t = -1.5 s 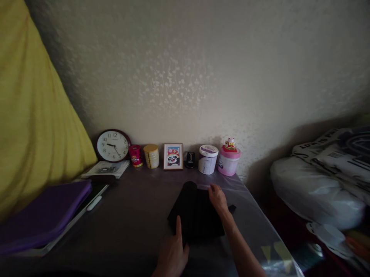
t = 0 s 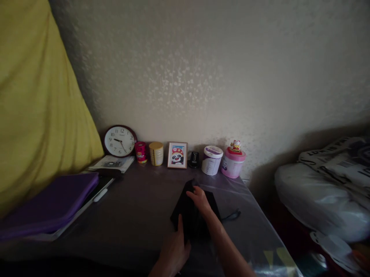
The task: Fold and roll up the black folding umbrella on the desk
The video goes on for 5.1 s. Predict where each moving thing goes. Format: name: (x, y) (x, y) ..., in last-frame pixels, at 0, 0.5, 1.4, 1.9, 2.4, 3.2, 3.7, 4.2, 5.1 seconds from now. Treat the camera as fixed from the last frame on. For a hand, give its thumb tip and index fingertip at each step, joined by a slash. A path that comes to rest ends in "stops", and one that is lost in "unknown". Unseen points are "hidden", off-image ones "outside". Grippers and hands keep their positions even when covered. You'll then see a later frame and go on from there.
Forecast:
right hand: (188, 192)/(190, 187) (182, 197)/(185, 190) (186, 205)/(181, 204) (189, 183)/(186, 182) (197, 188)/(195, 184) (214, 203)/(213, 203) (204, 199)/(202, 198) (184, 197)/(185, 190) (180, 205)/(175, 204)

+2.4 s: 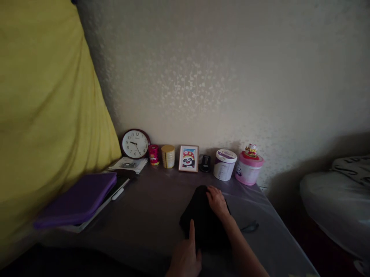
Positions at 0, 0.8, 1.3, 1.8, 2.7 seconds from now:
right hand: (208, 193)/(206, 189) (228, 212)/(226, 211) (216, 207)/(214, 205) (195, 203)/(196, 195) (190, 211)/(185, 209)

